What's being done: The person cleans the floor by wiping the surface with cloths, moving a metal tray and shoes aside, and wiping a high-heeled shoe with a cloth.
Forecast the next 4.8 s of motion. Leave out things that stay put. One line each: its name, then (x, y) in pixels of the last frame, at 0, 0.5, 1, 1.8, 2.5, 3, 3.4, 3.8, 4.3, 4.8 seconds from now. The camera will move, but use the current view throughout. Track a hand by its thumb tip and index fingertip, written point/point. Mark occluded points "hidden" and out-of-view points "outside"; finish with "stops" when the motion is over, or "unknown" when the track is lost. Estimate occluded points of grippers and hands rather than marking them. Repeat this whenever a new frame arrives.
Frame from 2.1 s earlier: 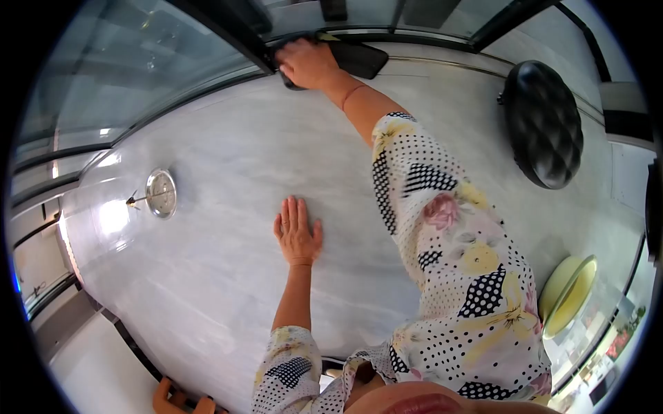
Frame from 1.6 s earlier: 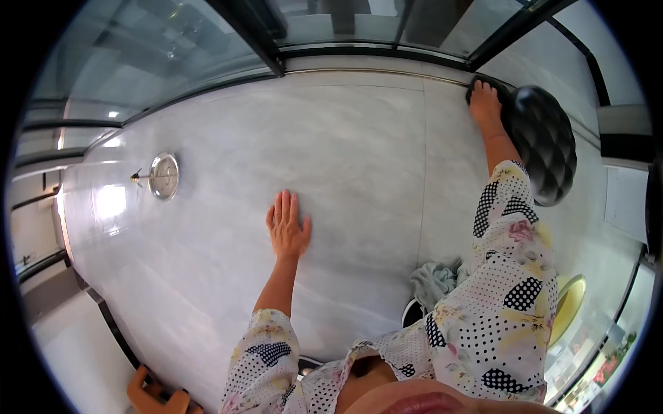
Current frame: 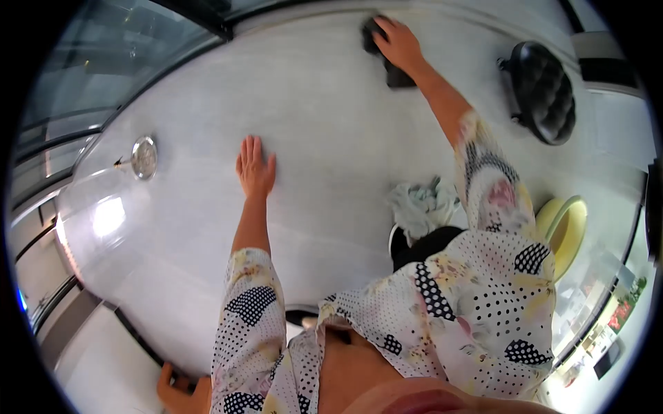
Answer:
dark gray cloth: (385, 56) (460, 135) (365, 97) (380, 44) (404, 121) (371, 80) (372, 80) (372, 83) (311, 54) (435, 137)
pale gray-green cloth: (423, 208) (431, 213) (384, 239) (310, 211) (310, 212) (311, 211) (310, 210) (303, 213) (349, 227) (209, 249)
left hand: (271, 155)/(255, 137) (424, 225)/(433, 203) (366, 253)/(368, 234) (304, 224)/(293, 203) (302, 224)/(292, 205) (305, 223)/(292, 202) (306, 224)/(292, 203) (302, 225)/(290, 206) (345, 244)/(330, 219) (214, 254)/(206, 253)
right hand: (375, 34)/(375, 18) (466, 142)/(453, 126) (357, 91)/(352, 78) (383, 40)/(372, 25) (384, 113)/(373, 100) (358, 67)/(341, 44) (357, 66)/(338, 46) (353, 62)/(351, 50) (289, 64)/(280, 52) (450, 139)/(433, 137)

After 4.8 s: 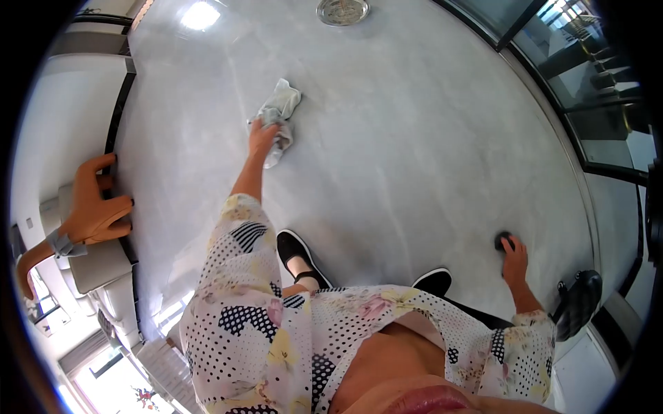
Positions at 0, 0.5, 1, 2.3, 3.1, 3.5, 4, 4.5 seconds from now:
dark gray cloth: (502, 242) (506, 246) hidden (478, 245) (499, 287) (487, 246) (429, 170) (399, 65)
pale gray-green cloth: (277, 118) (397, 212) (331, 142) (342, 154) (342, 155) (327, 175) (292, 206) (268, 245)
round metal tray with brass stem: (342, 11) (342, 11) (342, 11) (526, 110) (587, 164) stops
left hand: (276, 126)/(268, 118) (390, 220)/(405, 205) (337, 140)/(338, 118) (337, 145)/(339, 125) (339, 141)/(340, 123) (313, 172)/(321, 159) (285, 222)/(290, 209) (253, 261)/(259, 247)
right hand: (510, 254)/(504, 240) (510, 242)/(505, 229) (370, 17)/(381, 9) (532, 119)/(535, 118) (513, 304)/(516, 307) (507, 230)/(499, 226) (411, 176)/(408, 154) (397, 81)/(401, 56)

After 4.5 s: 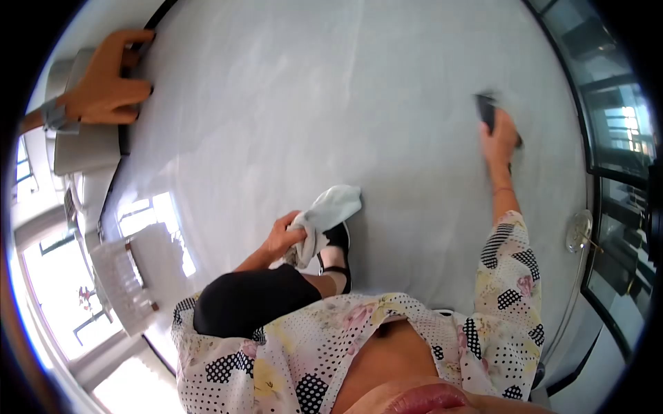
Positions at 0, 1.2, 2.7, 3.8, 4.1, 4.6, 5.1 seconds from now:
dark gray cloth: (489, 112) (428, 265) (531, 258) (484, 259) (470, 259) (503, 275) (493, 328)
pale gray-green cloth: (322, 218) (328, 251) (334, 261) (333, 254) (331, 254) (331, 254) (304, 214)
left hand: (303, 232)/(307, 218) (322, 259)/(336, 243) (313, 269)/(325, 257) (314, 265)/(318, 244) (311, 262)/(317, 246) (314, 254)/(321, 238) (278, 206)/(296, 205)
right hand: (484, 123)/(499, 109) (431, 274)/(424, 256) (534, 269)/(545, 257) (513, 167)/(525, 155) (472, 272)/(484, 256) (505, 288)/(515, 275) (494, 337)/(500, 328)

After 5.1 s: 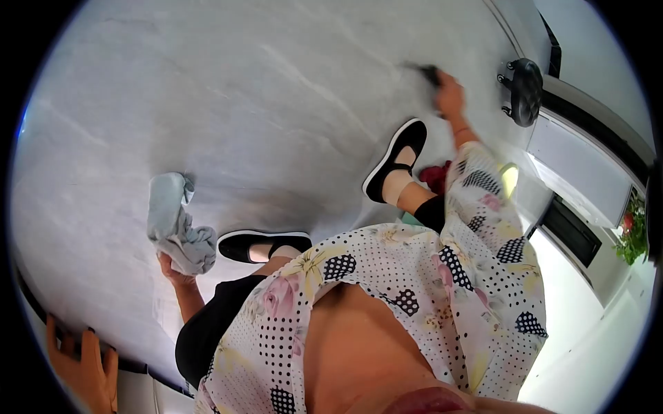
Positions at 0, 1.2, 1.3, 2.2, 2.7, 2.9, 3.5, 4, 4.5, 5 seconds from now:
dark gray cloth: (430, 77) (323, 8) (203, 36) (261, 3) (261, 251) (160, 163) (169, 285) (312, 219) (119, 224) (293, 209)
pale gray-green cloth: (177, 226) (179, 250) (189, 264) (222, 296) (227, 313) (214, 308) (229, 321) (247, 309) (222, 310) (117, 226)
left hand: (162, 250)/(169, 229) (168, 281)/(168, 256) (180, 295)/(177, 271) (228, 317)/(215, 300) (229, 324)/(216, 311) (220, 318)/(206, 302) (235, 333)/(221, 314) (255, 321)/(240, 307) (229, 324)/(217, 302) (129, 233)/(111, 221)
right hand: (441, 83)/(436, 70) outside (222, 27)/(188, 34) outside (246, 246)/(240, 255) (154, 158)/(140, 150) (170, 280)/(168, 290) (316, 216)/(310, 223) (115, 216)/(105, 225) (302, 207)/(289, 209)

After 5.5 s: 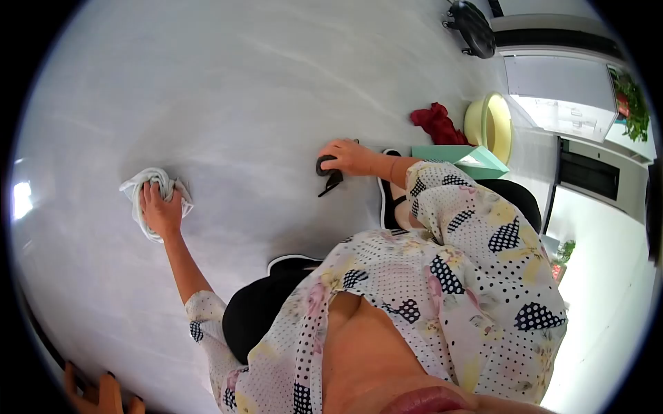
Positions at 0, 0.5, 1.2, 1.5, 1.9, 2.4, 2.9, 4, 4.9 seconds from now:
dark gray cloth: (329, 171) (216, 166) (180, 121) (178, 109) (386, 43) (83, 145) (333, 8) (160, 212) (225, 317)
pale gray-green cloth: (155, 199) (152, 227) (159, 242) (152, 246) (161, 252) (144, 229) (146, 230) (194, 302) (245, 271)
left hand: (173, 190)/(157, 182) (172, 235)/(161, 228) (185, 266)/(169, 256) (179, 269)/(157, 255) (187, 270)/(167, 257) (166, 234)/(150, 220) (169, 234)/(154, 220) (200, 309)/(185, 289) (228, 321)/(207, 316)
right hand: (337, 163)/(328, 165) (231, 163)/(217, 163) (199, 119)/(180, 118) (197, 104)/(187, 103) (389, 31)/(383, 18) (83, 149)/(78, 152) (336, 14)/(340, 3) (144, 197)/(140, 214) (260, 262)/(230, 272)

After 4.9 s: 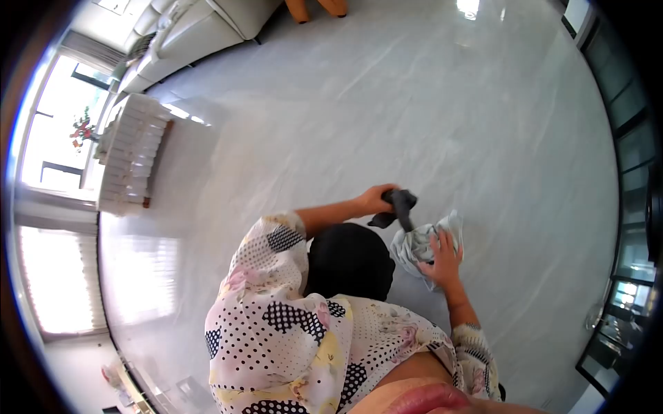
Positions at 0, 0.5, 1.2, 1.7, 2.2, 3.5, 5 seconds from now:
dark gray cloth: (396, 207) (369, 136) (324, 140) (297, 265) (264, 255) (311, 176) (250, 141)
pale gray-green cloth: (427, 246) (442, 187) (444, 191) (424, 222) (414, 217) (422, 224) (393, 178)
left hand: (393, 208)/(401, 190) (362, 140)/(368, 120) (334, 148)/(326, 128) (297, 274)/(295, 258) (258, 258)/(257, 242) (303, 184)/(308, 168) (256, 142)/(255, 131)
right hand: (426, 261)/(435, 237) (439, 200)/(451, 187) (436, 200)/(450, 188) (429, 246)/(431, 225) (423, 239)/(421, 218) (427, 245)/(429, 222) (378, 196)/(383, 176)

